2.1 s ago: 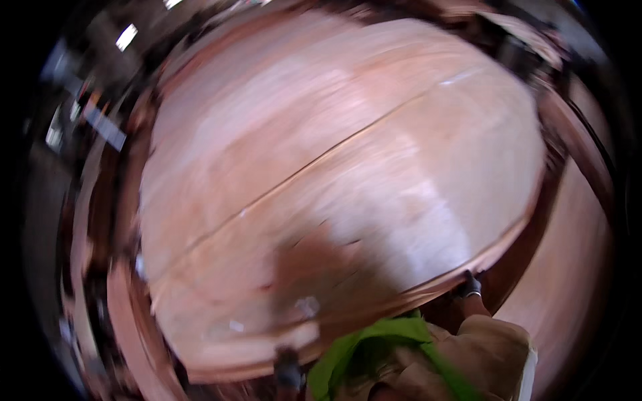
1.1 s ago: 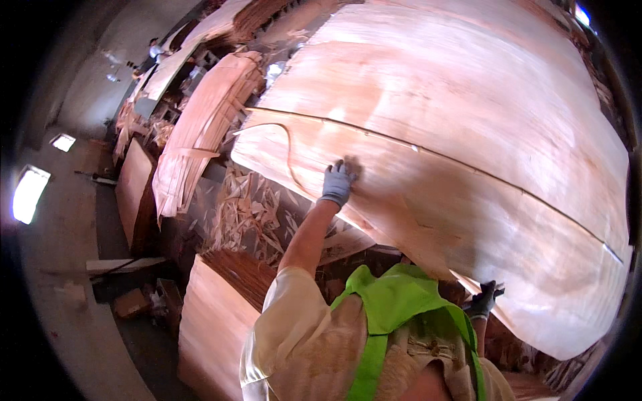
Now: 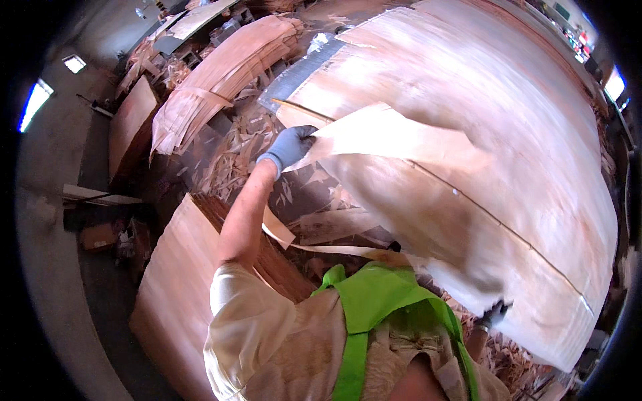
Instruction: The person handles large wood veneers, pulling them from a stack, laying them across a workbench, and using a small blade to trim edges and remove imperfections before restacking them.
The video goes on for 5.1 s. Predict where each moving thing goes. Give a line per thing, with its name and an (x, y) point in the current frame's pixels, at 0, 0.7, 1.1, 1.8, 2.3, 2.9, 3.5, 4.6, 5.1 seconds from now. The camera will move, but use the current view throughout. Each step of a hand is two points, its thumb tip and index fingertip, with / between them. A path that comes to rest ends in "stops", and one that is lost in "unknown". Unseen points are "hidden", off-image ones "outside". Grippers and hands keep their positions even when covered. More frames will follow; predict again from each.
wide tapered veneer strip: (376, 135) (322, 131) (315, 108) (324, 74) (334, 80) (344, 79) (348, 79) stops
small black knife: (499, 309) (383, 85) (363, 52) (375, 35) (378, 84) (386, 89) (389, 75) (373, 86) (349, 72)
left hand: (312, 140)/(315, 134) (279, 127)/(296, 129) (278, 139)/(288, 139) (277, 95)/(286, 99) (296, 62)/(297, 64) (312, 52)/(313, 49) (332, 71)/(335, 62) stops
right hand: (502, 301)/(509, 302) (373, 90)/(374, 88) (359, 56)/(355, 51) (374, 36)/(370, 29) (373, 82)/(377, 85) (382, 86)/(387, 90) (390, 73)/(395, 73) (373, 84)/(377, 87) (351, 73)/(355, 73)

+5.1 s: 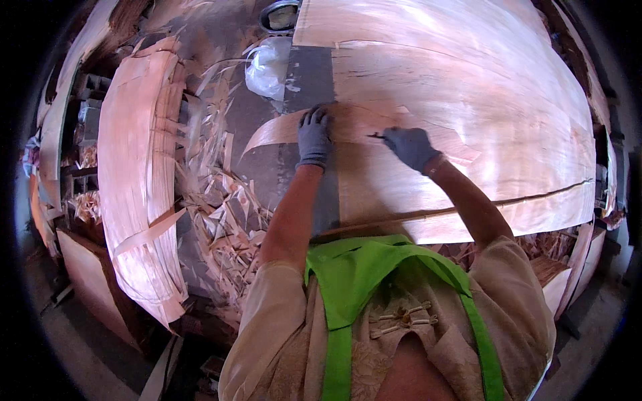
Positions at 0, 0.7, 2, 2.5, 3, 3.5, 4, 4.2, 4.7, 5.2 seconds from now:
wide tapered veneer strip: (346, 124) (333, 118) stops
small black knife: (379, 136) (368, 139) (431, 123) (449, 122) (485, 114) (403, 121) (392, 269) (382, 273) (426, 273) (428, 161)
narrow pointed veneer offcut: hidden hidden (440, 144) (431, 133) (499, 138) (493, 131) stops
left hand: (326, 125)/(329, 113) (337, 131)/(331, 118) (333, 129)/(325, 116) (332, 129)/(326, 118) (334, 131)/(327, 118) (346, 132)/(361, 126) (336, 121)/(357, 121) (339, 124)/(359, 121) (348, 129)/(362, 127) (371, 131)/(377, 130)
right hand: (388, 140)/(390, 137) (380, 138)/(384, 136) (433, 128)/(439, 109) (448, 132)/(448, 110) (483, 117)/(488, 110) (394, 131)/(396, 132) (385, 274)/(383, 268) (373, 276)/(370, 271) (420, 272)/(426, 275) (412, 158)/(407, 162)

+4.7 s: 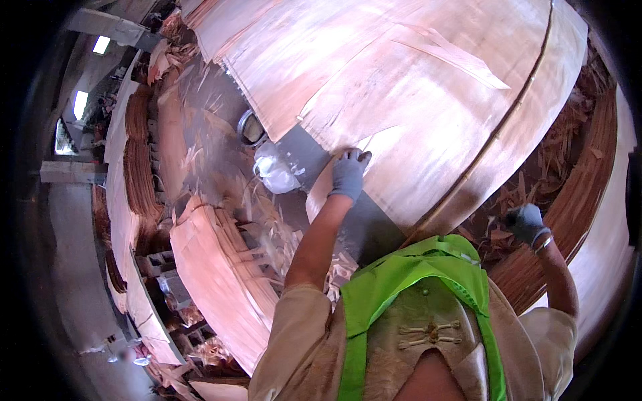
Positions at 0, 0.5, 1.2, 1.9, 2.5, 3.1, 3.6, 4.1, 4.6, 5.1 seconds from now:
small black knife: (509, 220) (422, 132) (420, 145) (349, 156) (354, 163) (364, 170) (348, 171) (392, 164) (324, 175) (324, 178)
short white tape strip: hidden (406, 136) (399, 139) (391, 131) stops
long white tape strip: hidden hidden hidden (339, 152) (340, 162) (343, 164) (345, 169) (335, 162) stops
left hand: (360, 166)/(368, 156) (376, 152)/(379, 147) (394, 147)/(406, 139) (340, 162)/(332, 147) (346, 161)/(345, 144) (342, 161)/(345, 148) (344, 160)/(346, 147) (383, 165)/(364, 145) (343, 167)/(326, 155) (346, 164)/(337, 152)
right hand: (503, 223)/(510, 221) (416, 144)/(416, 150) (422, 156)/(423, 164) (363, 157)/(362, 163) (370, 161)/(366, 170) (375, 175)/(378, 182) (368, 175)/(364, 168) (412, 170)/(413, 164) (348, 170)/(355, 161) (353, 167)/(358, 162)

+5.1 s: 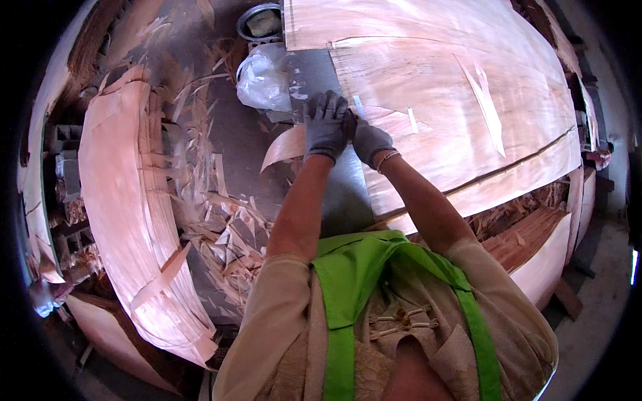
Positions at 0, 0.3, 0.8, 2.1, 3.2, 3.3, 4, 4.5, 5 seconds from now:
large wood veneer sheet: (471, 115) (471, 115) (471, 115) (471, 115) (471, 115) (471, 115) (469, 110) (492, 118) (500, 169)
small black knife: (352, 122) (359, 143) (389, 169) (373, 228) (373, 228) (373, 228) (397, 233) (344, 229) (327, 210)
long thin bamboo stick: (497, 172) (497, 172) (497, 172) (497, 172) (497, 172) (497, 172) (499, 171) (497, 160) (345, 193)
narrow pointed veneer offcut: (485, 105) (485, 105) (485, 105) (514, 211) hidden hidden hidden hidden hidden
curved veneer end piece: hidden (287, 144) (277, 147) (316, 132) (269, 162) (265, 165) hidden hidden hidden
long white tape strip: (359, 109) (359, 109) (359, 109) (359, 109) (359, 109) (359, 109) (359, 109) (352, 130) hidden
left hand: (347, 118)/(344, 101) (345, 120)/(343, 101) (335, 119)/(330, 95) (305, 153)/(286, 116) (289, 122)/(292, 110) (308, 93)/(309, 88) (363, 61)/(354, 53) (374, 32)/(378, 31) (435, 244)/(438, 235)
right hand: (355, 126)/(358, 124) (361, 149)/(360, 137) (379, 174)/(377, 164) (501, 196)/(501, 189) (374, 111)/(382, 102) (402, 145)/(406, 131) (385, 230)/(384, 235) (340, 216)/(335, 217) (317, 203)/(317, 202)

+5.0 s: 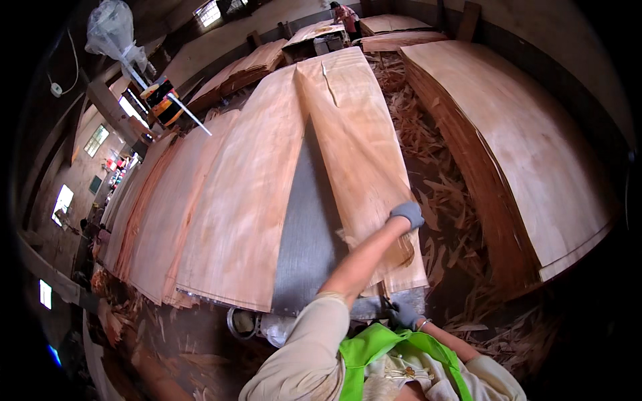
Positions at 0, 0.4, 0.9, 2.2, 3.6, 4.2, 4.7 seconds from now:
large wood veneer sheet: (361, 165) (388, 159) (385, 191) (385, 173) (505, 188) (570, 173) (588, 151)
small black knife: (390, 306) (387, 305) (384, 307) (415, 244) (542, 211) (615, 197) (620, 175)
long thin bamboo stick: (383, 290) (383, 293) (382, 298) (358, 309) hidden hidden hidden
left hand: (420, 219)/(416, 216) (430, 249)/(425, 247) (370, 253)/(387, 233) (364, 327)/(361, 325) (414, 319)/(414, 320) (449, 294)/(452, 295) (481, 249)/(479, 245)
right hand: (388, 312)/(389, 311) (384, 310)/(380, 305) (385, 313)/(386, 313) (406, 252)/(403, 259) (508, 216)/(507, 219) (597, 199)/(592, 201) (611, 182)/(608, 184)

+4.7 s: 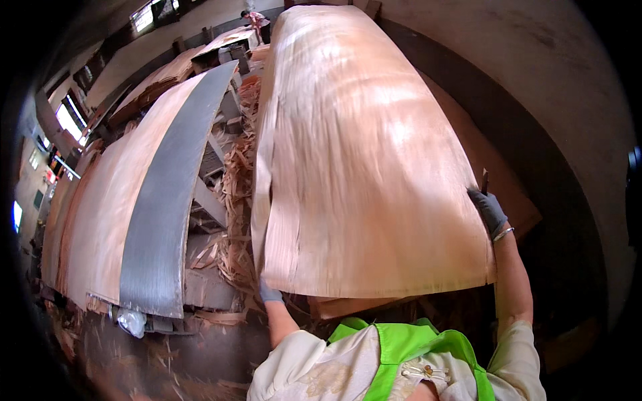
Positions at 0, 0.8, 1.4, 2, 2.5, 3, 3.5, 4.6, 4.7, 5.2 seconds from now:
large wood veneer sheet: (366, 155) (404, 157) (397, 153) (395, 162) (390, 165) (391, 198) (389, 211) (421, 209) stops
small black knife: (485, 182) (508, 167) (506, 168) (502, 184) (499, 179) (499, 184) (497, 191) (515, 195) (524, 210) hidden
left hand: (261, 271)/(268, 265) (325, 269)/(308, 269) (342, 271)/(337, 267) (325, 292)/(320, 292) (334, 288)/(329, 295) (332, 300)/(332, 301) (327, 309)/(323, 315) (338, 303)/(328, 309) (374, 288)/(357, 286) (433, 274)/(423, 261)
right hand: (470, 192)/(465, 194) (501, 171)/(499, 168) (503, 172)/(501, 163) (500, 183)/(498, 180) (497, 180)/(497, 179) (498, 183)/(496, 181) (493, 193)/(490, 188) (510, 200)/(513, 198) (518, 212)/(521, 209) (516, 253)/(517, 251)

